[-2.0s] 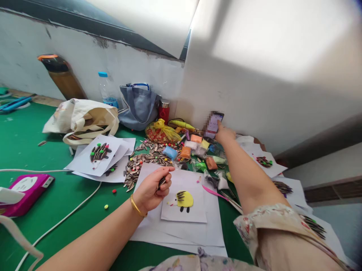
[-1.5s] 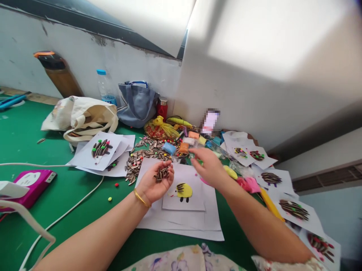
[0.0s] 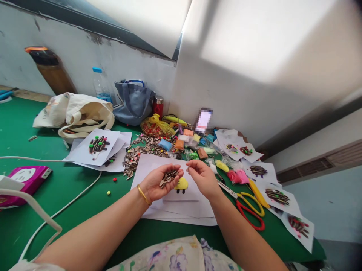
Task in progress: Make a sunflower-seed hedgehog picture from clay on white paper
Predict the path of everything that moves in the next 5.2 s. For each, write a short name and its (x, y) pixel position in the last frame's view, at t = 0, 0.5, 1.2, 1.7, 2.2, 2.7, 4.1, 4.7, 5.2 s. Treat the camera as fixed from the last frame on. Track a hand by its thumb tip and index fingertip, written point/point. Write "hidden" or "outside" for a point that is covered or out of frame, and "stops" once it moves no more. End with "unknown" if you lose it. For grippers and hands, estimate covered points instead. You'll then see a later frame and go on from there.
striped sunflower seed: hidden hidden (181, 173) (182, 185) (179, 186) stops
left hand: (174, 167)/(178, 166) (170, 162)/(176, 164) (183, 170)/(179, 176) (177, 168)/(178, 172) (169, 188)/(174, 188) (168, 190)/(173, 186) (168, 191)/(173, 188) (161, 181)/(165, 178) (161, 182)/(165, 182)
right hand: (189, 168)/(186, 165) (179, 171)/(174, 168) (184, 173)/(183, 174) (186, 184)/(186, 187) (182, 187)/(182, 188) (181, 185)/(181, 187) (180, 185)/(180, 186) (194, 175)/(190, 164) (195, 179)/(189, 172)

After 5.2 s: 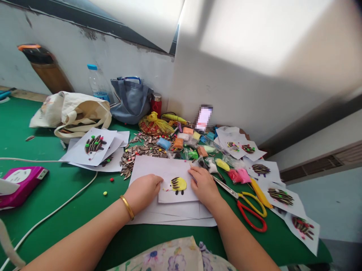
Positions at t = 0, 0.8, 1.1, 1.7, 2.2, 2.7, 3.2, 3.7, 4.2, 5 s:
handful of sunflower seeds: hidden (155, 179) (161, 178) (162, 186) (161, 193) hidden hidden hidden hidden hidden
striped sunflower seed: hidden hidden hidden hidden (172, 177) (173, 179) (183, 179) (180, 185) (181, 178) (178, 178)
left hand: (159, 182)/(163, 182) (154, 165)/(164, 162) (159, 164)/(169, 162) (163, 169)/(174, 170) (171, 177)/(172, 181) (174, 177)/(169, 185) (168, 170)/(169, 175) (171, 182)/(174, 185) (168, 178)/(170, 177) (165, 178)/(169, 177)
right hand: (194, 179)/(188, 171) (191, 181)/(187, 174) (188, 181)/(185, 173) (172, 181)/(167, 179) (175, 177)/(174, 180) (176, 180)/(176, 183) (188, 179)/(185, 178) (184, 185)/(183, 187) (184, 177)/(182, 179) (181, 177)/(180, 180)

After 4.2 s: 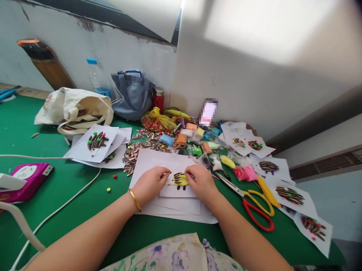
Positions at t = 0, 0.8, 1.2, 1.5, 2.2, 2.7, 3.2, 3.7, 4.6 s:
left hand: (170, 175)/(173, 174) (167, 175)/(172, 174) (168, 175)/(171, 174) (174, 172)/(174, 172) (168, 166)/(183, 178) (178, 178)/(177, 187) (179, 178)/(174, 186) (179, 177)/(174, 185) (172, 188)/(177, 189)
right hand: (187, 174)/(185, 176) (184, 174)/(183, 177) (184, 174)/(183, 176) (185, 175)/(183, 175) (175, 184)/(171, 183) (182, 179)/(180, 182) (181, 181)/(177, 180) (182, 181)/(180, 181) (181, 184)/(182, 186)

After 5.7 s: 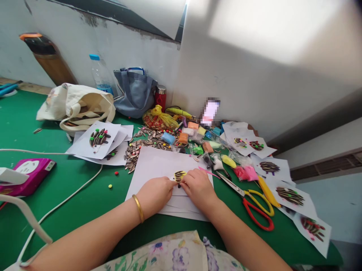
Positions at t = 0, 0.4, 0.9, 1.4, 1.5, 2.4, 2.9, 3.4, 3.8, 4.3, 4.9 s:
handful of sunflower seeds: hidden (164, 183) (168, 190) hidden hidden hidden hidden (162, 182) (169, 193) hidden hidden
striped sunflower seed: hidden hidden (175, 181) (185, 175) (186, 175) (184, 176) (183, 176) (183, 176) hidden hidden hidden
striped sunflower seed: hidden hidden hidden hidden hidden hidden hidden hidden hidden (179, 178) (188, 174)
left hand: (172, 187)/(177, 187) (169, 163)/(181, 174) (175, 168)/(183, 183) (172, 169)/(173, 173) (173, 169)/(174, 173) (174, 170)/(174, 174) (173, 170)/(174, 174) (165, 159)/(175, 171) (174, 168)/(185, 185) (181, 174)/(177, 183) (179, 172)/(176, 178)
right hand: (182, 183)/(184, 184) (183, 180)/(183, 182) (180, 183)/(176, 184) (191, 175)/(187, 176) (190, 176)/(187, 177) (187, 176)/(184, 177) (184, 176)/(183, 177) (186, 175)/(184, 176) (174, 188)/(171, 187) (183, 182)/(180, 181) (193, 175)/(190, 176)

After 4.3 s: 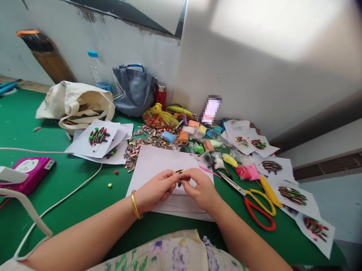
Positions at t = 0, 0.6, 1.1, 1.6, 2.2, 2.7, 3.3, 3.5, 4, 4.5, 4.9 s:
striped sunflower seed: (179, 178) (188, 174) (186, 177) (183, 177) (184, 177) hidden hidden hidden hidden hidden hidden
striped sunflower seed: hidden hidden hidden hidden hidden hidden (178, 183) (184, 182) (179, 182) (186, 181) (185, 181)
left hand: (180, 174)/(177, 182) (178, 171)/(176, 177) (177, 170)/(174, 175) (177, 171)/(174, 175) (169, 162)/(176, 171) (174, 166)/(184, 179) (180, 172)/(181, 183) (185, 179)/(178, 185) (180, 174)/(176, 186) (176, 169)/(175, 180) (176, 169)/(174, 179)
right hand: (183, 181)/(180, 180) (193, 174)/(190, 176) (189, 177)/(187, 179) (186, 177)/(186, 178) (186, 178)/(186, 179) (173, 188)/(169, 187) (180, 184)/(177, 183) (182, 182)/(179, 183) (181, 183)/(180, 182) (192, 181)/(189, 182) (188, 180)/(187, 182)

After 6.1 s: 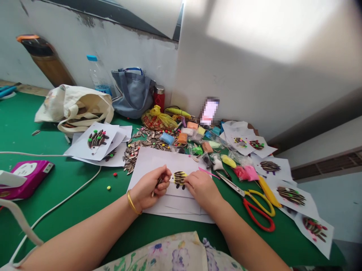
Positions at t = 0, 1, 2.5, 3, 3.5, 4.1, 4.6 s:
handful of sunflower seeds: (158, 182) (162, 188) (157, 176) (169, 197) hidden hidden hidden
striped sunflower seed: hidden hidden hidden hidden (181, 186) (190, 170) (184, 172)
left hand: (168, 167)/(169, 174) (165, 167)/(175, 171) (163, 164)/(163, 170) (178, 176)/(178, 192) (182, 181)/(176, 187) (173, 173)/(169, 181) (172, 173)/(168, 180)
right hand: (186, 182)/(185, 184) (181, 183)/(177, 182) (181, 199)/(184, 202) (179, 193)/(174, 192) (180, 191)/(181, 183) (194, 170)/(193, 173) (189, 172)/(185, 172)

